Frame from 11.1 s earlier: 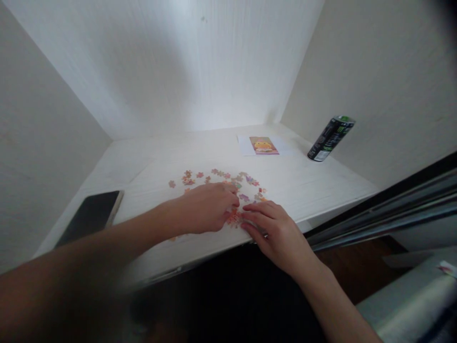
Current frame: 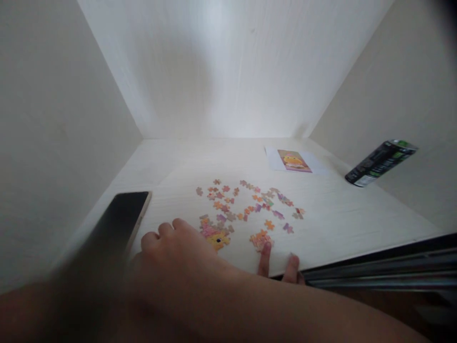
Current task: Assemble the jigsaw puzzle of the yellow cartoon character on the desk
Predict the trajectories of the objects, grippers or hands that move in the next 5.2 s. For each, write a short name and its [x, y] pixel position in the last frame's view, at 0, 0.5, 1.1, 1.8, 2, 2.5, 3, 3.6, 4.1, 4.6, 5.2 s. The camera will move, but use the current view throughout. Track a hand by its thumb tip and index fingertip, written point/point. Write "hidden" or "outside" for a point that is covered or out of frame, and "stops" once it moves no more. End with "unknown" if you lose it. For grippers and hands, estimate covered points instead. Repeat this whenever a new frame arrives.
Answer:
pale pink jigsaw piece: [249, 187] [249, 187] [249, 187] [249, 187] [256, 188] [260, 186] [256, 183] [260, 181] [249, 192] [246, 199] [245, 200]
left hand: [305, 327]/[318, 299] outside/[330, 306] [311, 330]/[326, 300] [310, 324]/[327, 299] [310, 324]/[328, 302] [312, 328]/[330, 303] [311, 323]/[332, 304] [309, 316]/[330, 302] [314, 321]/[329, 301] [313, 318]/[329, 300] [314, 327]/[329, 301]
right hand: [154, 260]/[151, 272] [191, 220]/[185, 222] [260, 181]/[254, 178] [260, 187]/[256, 186] [260, 189]/[256, 188] [260, 189]/[261, 187] [263, 179]/[265, 177] [264, 177]/[264, 170] [253, 195]/[249, 196] [251, 198]/[258, 205] [220, 106]/[219, 113]

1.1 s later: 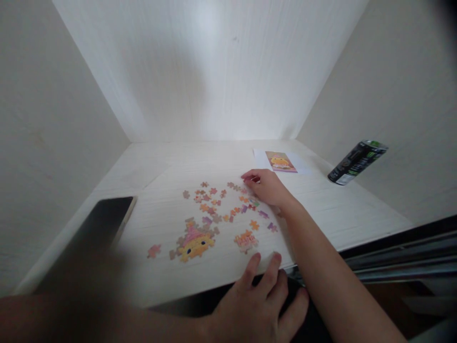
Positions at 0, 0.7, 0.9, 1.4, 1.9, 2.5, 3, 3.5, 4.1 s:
pale pink jigsaw piece: [237, 188] [237, 188] [243, 189] [246, 187] [240, 184] [243, 182] [235, 193] [232, 200] [230, 202]
left hand: [292, 325]/[305, 295] [291, 319]/[307, 294] [291, 319]/[307, 296] [293, 323]/[308, 297] [291, 318]/[310, 298] [290, 312]/[308, 297] [294, 316]/[308, 296] [294, 314]/[308, 294] [294, 322]/[308, 296]
right hand: [247, 182]/[241, 180] [247, 188]/[243, 187] [246, 190]/[243, 189] [246, 190]/[247, 188] [246, 180]/[249, 178] [247, 178]/[248, 171] [239, 196]/[235, 197] [237, 199]/[244, 206] [192, 112]/[194, 118]

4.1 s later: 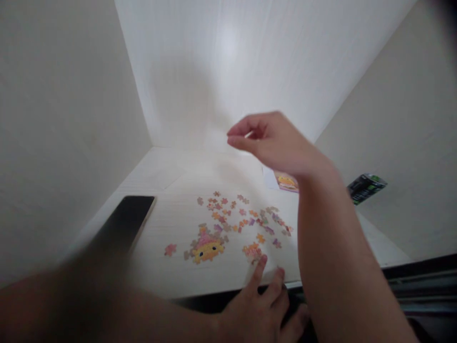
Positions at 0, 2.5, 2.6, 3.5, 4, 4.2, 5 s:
pink and red jigsaw piece: hidden [211, 209] [211, 209] [209, 209] [246, 227] [265, 247] [263, 253]
left hand: [294, 336]/[309, 312] [279, 325]/[291, 314] [280, 323]/[290, 314] [281, 330]/[287, 315] outside/[289, 313] outside/[291, 310] outside/[292, 308]

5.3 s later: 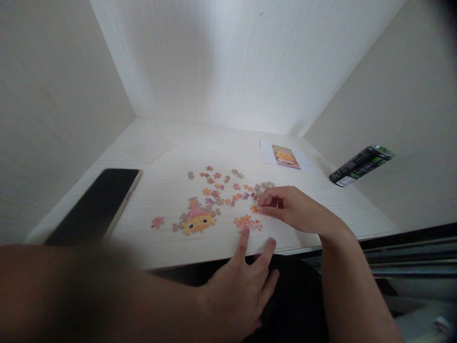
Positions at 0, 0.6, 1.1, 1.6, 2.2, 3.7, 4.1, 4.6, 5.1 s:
left hand: [268, 321]/[281, 272] [269, 321]/[281, 272] [268, 321]/[282, 274] [268, 320]/[281, 273] [270, 323]/[281, 274] [272, 304]/[279, 271] [269, 322]/[280, 272] [269, 322]/[281, 274] [267, 318]/[280, 273]
right hand: [260, 210]/[261, 212] [258, 210]/[252, 209] [257, 212]/[254, 217] [259, 213]/[256, 216] [259, 211]/[255, 214] [252, 199]/[247, 202] [257, 196]/[249, 197] [252, 201]/[248, 200] [237, 200]/[234, 200]

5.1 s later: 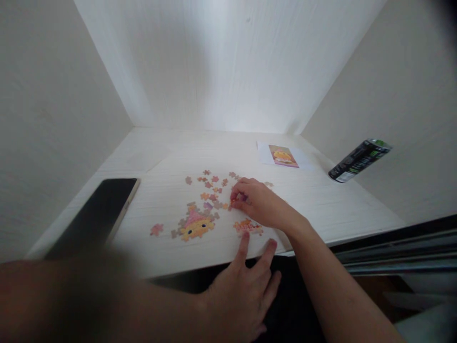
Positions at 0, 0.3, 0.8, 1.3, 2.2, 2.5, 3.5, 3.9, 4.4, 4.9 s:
orange jigsaw piece: [247, 208] [247, 208] [247, 208] [247, 208] [254, 216] [252, 215] [254, 223] stops
orange and pink jigsaw piece: [231, 205] [249, 206] [253, 220] [254, 221] [256, 224] [256, 224] hidden hidden hidden hidden
left hand: [272, 323]/[283, 275] [273, 324]/[282, 274] [274, 324]/[283, 275] [272, 325]/[284, 275] [272, 326]/[283, 275] [271, 327]/[283, 275] [271, 327]/[282, 276] [271, 328]/[281, 276] outside outside
right hand: [235, 203]/[233, 203] [250, 209]/[247, 210] [258, 219]/[254, 224] [255, 217]/[261, 220] [257, 216]/[257, 219] [258, 214]/[254, 219] [258, 224]/[256, 222] [259, 220]/[256, 223] [255, 218]/[257, 220] [253, 226]/[259, 223]

